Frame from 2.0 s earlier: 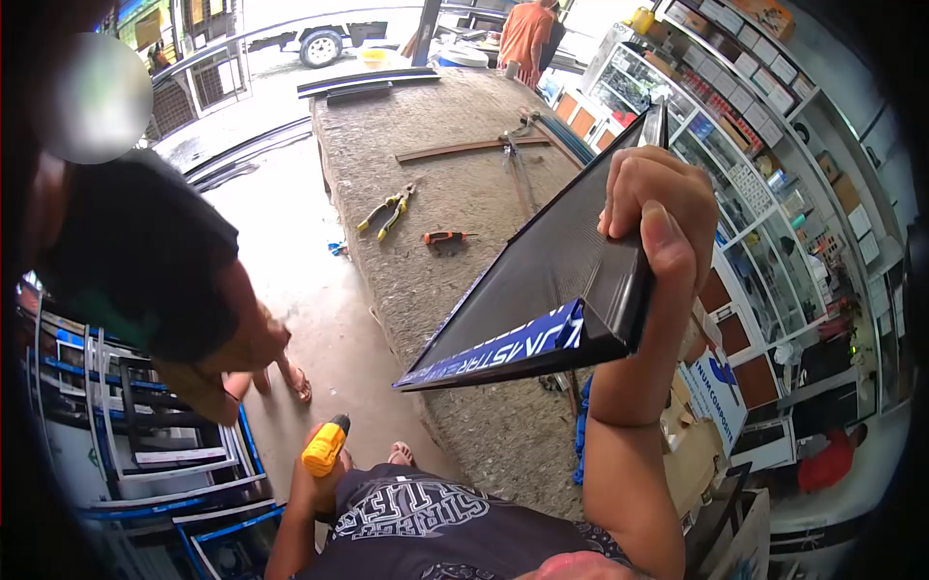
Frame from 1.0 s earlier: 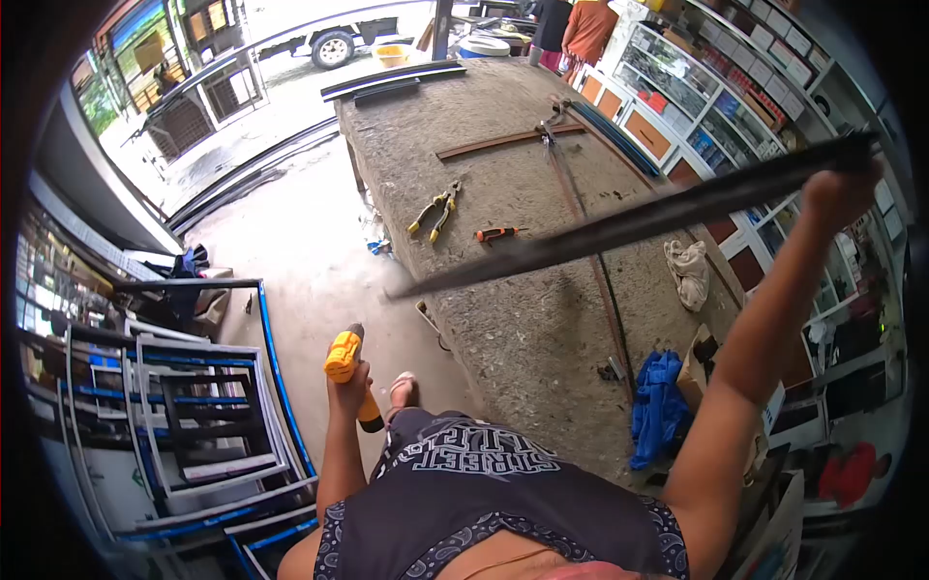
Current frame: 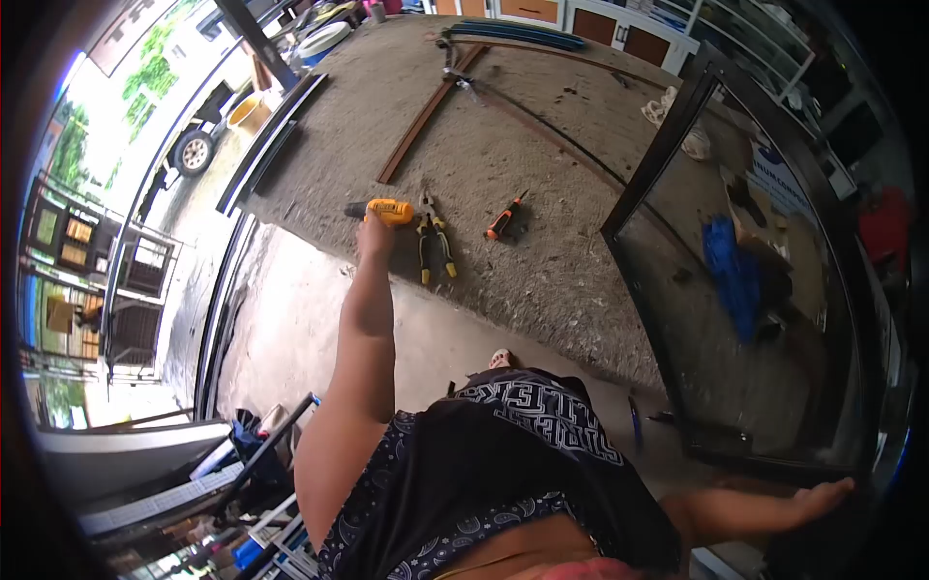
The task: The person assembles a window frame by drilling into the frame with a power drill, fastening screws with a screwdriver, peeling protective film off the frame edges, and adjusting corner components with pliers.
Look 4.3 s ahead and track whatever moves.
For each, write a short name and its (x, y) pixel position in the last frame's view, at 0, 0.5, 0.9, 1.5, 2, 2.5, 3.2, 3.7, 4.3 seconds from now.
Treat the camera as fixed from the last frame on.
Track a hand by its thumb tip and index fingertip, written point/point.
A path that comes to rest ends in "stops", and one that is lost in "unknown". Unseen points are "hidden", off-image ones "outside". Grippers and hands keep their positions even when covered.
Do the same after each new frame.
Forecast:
black aluminium window frame with glass: (740, 275) (741, 254) (829, 321) (809, 262) (796, 247) (810, 258) (782, 274) (780, 262) (810, 280)
orange and black screwdriver: (504, 219) (504, 219) (504, 219) (504, 219) (504, 219) (504, 219) (504, 219) (516, 217) (879, 332)
left hand: (391, 225)/(368, 205) (449, 272)/(410, 255) (525, 352)/(493, 330) (509, 442)/(476, 432) (505, 416)/(480, 406) (512, 414)/(487, 408) (534, 283)/(523, 265) (511, 223)/(501, 218) unknown

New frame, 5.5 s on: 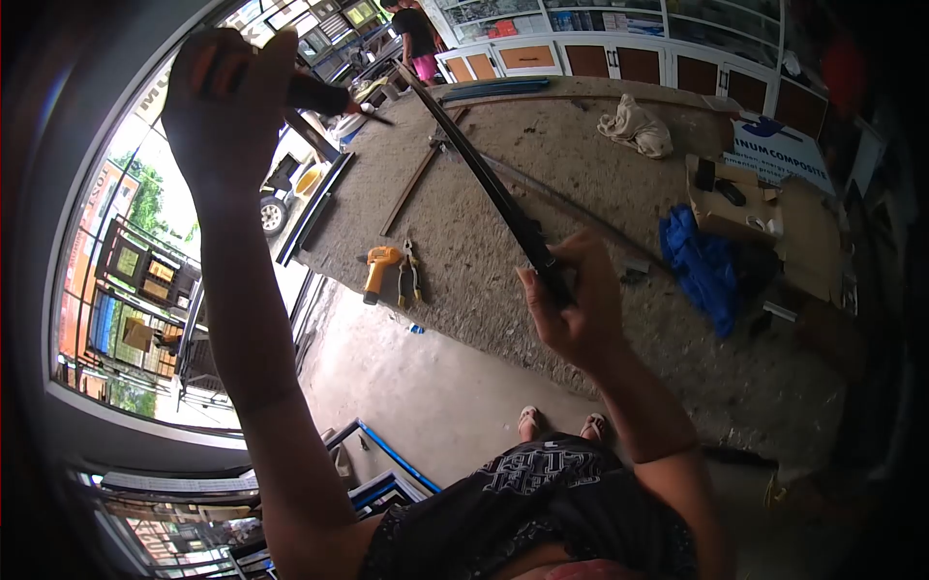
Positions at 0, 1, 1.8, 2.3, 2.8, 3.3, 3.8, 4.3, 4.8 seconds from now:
black aluminium window frame with glass: (491, 186) (685, 263) (572, 229) (542, 303) (507, 316) (457, 265) (447, 306) (470, 300) (501, 329)
orange and black screwdriver: (312, 94) hidden hidden (430, 295) stops
small black plastic corner piece: hidden hidden hidden (628, 274) hidden hidden hidden (457, 147) (482, 155)
left hand: (293, 38)/(255, 38) (457, 237)/(472, 217) (485, 206)/(516, 207) (615, 287)/(625, 272) (609, 253)/(617, 252) (399, 121)/(407, 108) (428, 145)/(444, 126) (468, 302)/(452, 283) (459, 299)/(452, 280)
right hand: (528, 275)/(550, 256) (901, 333)/(895, 322) (670, 113)/(699, 128) (653, 287)/(660, 310) (603, 328)/(606, 349) (468, 144)/(494, 137) (431, 130)/(458, 155) (440, 152)/(463, 148) (472, 150)/(487, 149)

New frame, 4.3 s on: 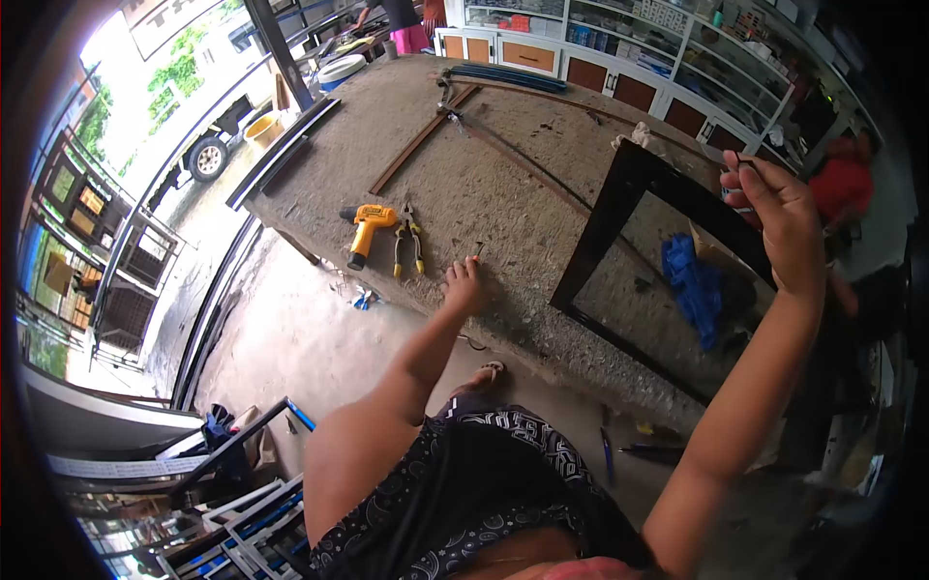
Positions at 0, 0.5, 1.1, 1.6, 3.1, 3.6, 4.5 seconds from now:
black aluminium window frame with glass: (697, 283) (679, 313) (657, 312) (681, 367) (716, 455) (694, 419) (734, 373)
yellow and black pliers: (408, 238) (408, 238) (408, 233) (408, 249) (629, 183) (621, 213) (626, 245)
small black plastic corner piece: (746, 165) (741, 176) (771, 203) hidden hidden (767, 327) (802, 316)
left hand: (484, 284)/(468, 260) (474, 279)/(469, 257) (416, 249)/(418, 252) (417, 295)/(415, 289) (568, 150)/(611, 145) (545, 208)/(569, 198) (536, 258)/(561, 267)
right hand: (746, 165)/(729, 161) (752, 173)/(734, 169) (780, 184)/(775, 223) (729, 205)/(729, 211) (771, 341)/(749, 351) (781, 324)/(759, 340) (808, 317)/(797, 303)

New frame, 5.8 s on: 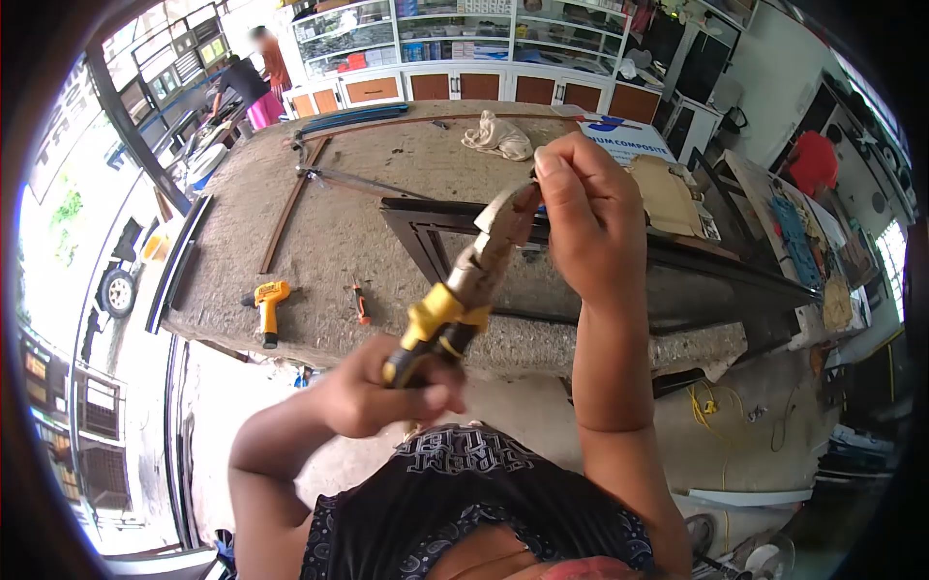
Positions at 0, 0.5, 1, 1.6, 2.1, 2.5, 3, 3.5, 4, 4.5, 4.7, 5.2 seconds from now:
black aluminium window frame with glass: (581, 275) (582, 268) (576, 255) (478, 213) (491, 201) (453, 206) (499, 196) (474, 212) (469, 213) (452, 205) (453, 200) (455, 194)
yellow and black pliers: (453, 297) (536, 309) (357, 316) (318, 286) stops
small black plastic corner piece: (537, 174) (548, 166) (577, 140) (547, 127) (515, 143) (490, 156) (460, 172) (446, 185) (443, 184) (439, 164) (438, 157) (440, 150)
left hand: (442, 399)/(448, 407) (543, 401)/(564, 408) (417, 378)/(442, 371) (322, 296)/(305, 276) (419, 245)/(444, 209) (422, 240)/(443, 218) (440, 233)/(454, 207) (432, 257)/(450, 223) (434, 249)/(452, 222) (426, 238)/(449, 210) (429, 233)/(451, 205) (431, 227)/(451, 197)
right hand: (543, 155)/(537, 180) (559, 158)/(550, 180) (590, 128)/(572, 147) (550, 123)/(550, 104) (599, 177)/(594, 160) (594, 207)/(596, 187) (461, 184)/(459, 160) (450, 198)/(441, 171) (447, 193)/(438, 169) (452, 159)/(444, 122) stops

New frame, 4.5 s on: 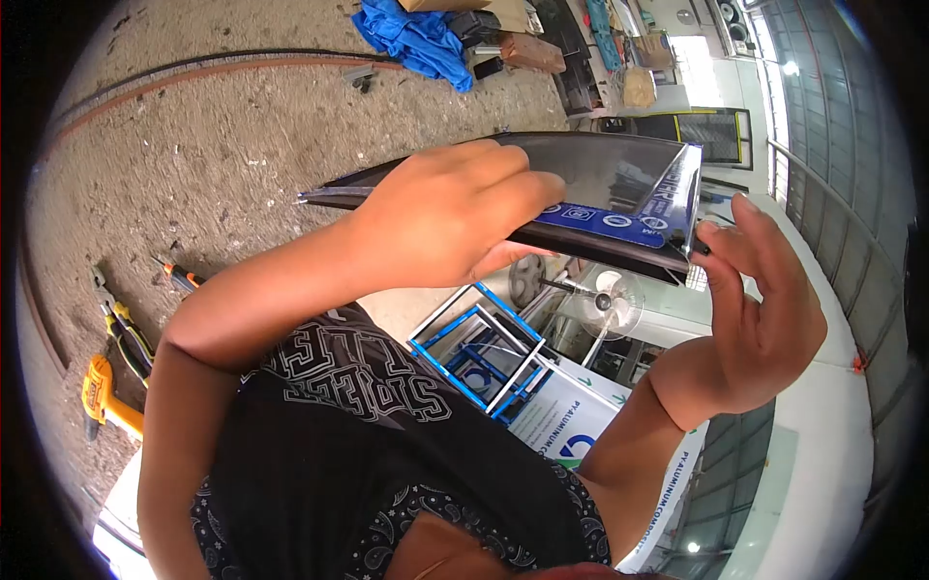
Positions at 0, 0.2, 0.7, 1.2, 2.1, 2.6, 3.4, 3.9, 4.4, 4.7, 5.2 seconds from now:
black aluminium window frame with glass: (559, 188) (556, 176) (555, 161) (556, 157) (545, 149) (580, 195) (448, 169) (577, 161) (584, 115) (613, 134) (632, 126)
yellow and black pliers: (120, 322) (120, 322) (120, 322) (120, 322) (120, 322) (120, 322) (120, 322) (112, 312) (110, 333) hidden (173, 228)
small black plastic corner piece: (700, 246) (702, 231) (700, 212) (698, 202) hidden hidden hidden hidden hidden hidden hidden
left hand: (538, 262)/(546, 192) (533, 249)/(543, 178) (531, 235)/(545, 164) (533, 233)/(542, 161) (524, 226)/(538, 149) (514, 236)/(514, 159) (129, 241)/(126, 242) (152, 317)/(114, 321) (137, 365)/(132, 351) unknown
right hand: (713, 242)/(742, 190) (710, 230)/(736, 178) (697, 218)/(724, 158) (704, 209)/(717, 162) (699, 203)/(714, 157) (682, 208)/(750, 185) (644, 122)/(664, 42) (645, 152)/(677, 61) (635, 48)/(635, 20) (641, 74)/(656, 49) (657, 72)/(656, 38)

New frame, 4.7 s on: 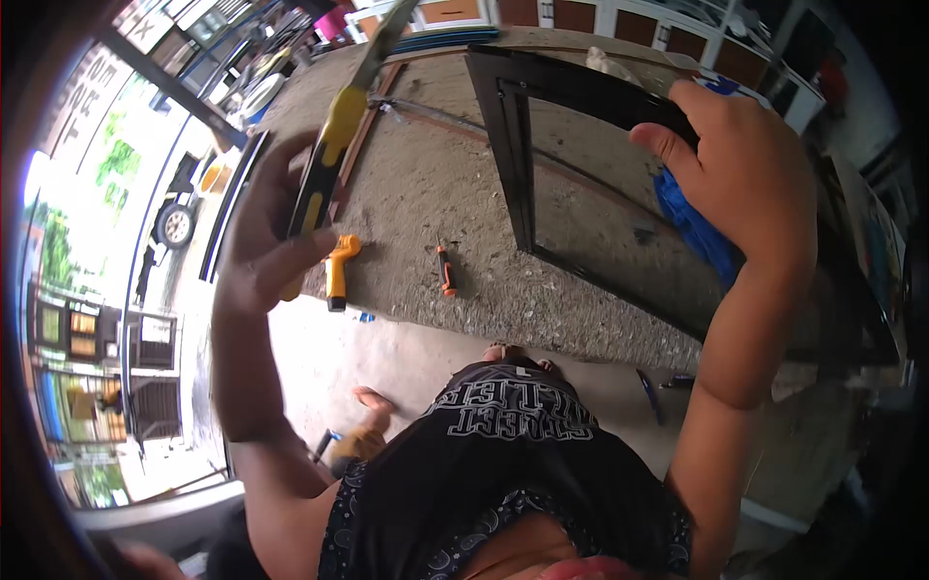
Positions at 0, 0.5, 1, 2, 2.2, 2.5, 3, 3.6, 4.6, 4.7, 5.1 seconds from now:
black aluminium window frame with glass: (660, 203) (690, 204) (681, 201) (675, 218) (671, 214) (671, 210) (675, 215) (686, 215) (635, 128) (656, 130) (679, 161)
yellow and black pliers: (337, 130) (423, 113) (402, 108) (417, 159) (397, 133) (383, 121) (407, 157) (359, 179) hidden hidden hidden
left hand: (326, 239)/(322, 139) (366, 262)/(378, 99) (372, 246)/(374, 91) (378, 287)/(364, 134) (375, 286)/(344, 130) (366, 284)/(336, 127) (371, 293)/(350, 136) (381, 271)/(336, 197) (605, 216)/(614, 208) (621, 227)/(628, 221) (629, 203)/(632, 197)
right hand: (640, 132)/(697, 126) (648, 125)/(696, 117) (641, 129)/(688, 115) (641, 149)/(691, 145) (642, 143)/(693, 141) (642, 139)/(690, 138) (644, 138)/(693, 137) (637, 150)/(684, 148) (664, 87)/(711, 125) (667, 75)/(714, 124) (674, 74)/(711, 124)

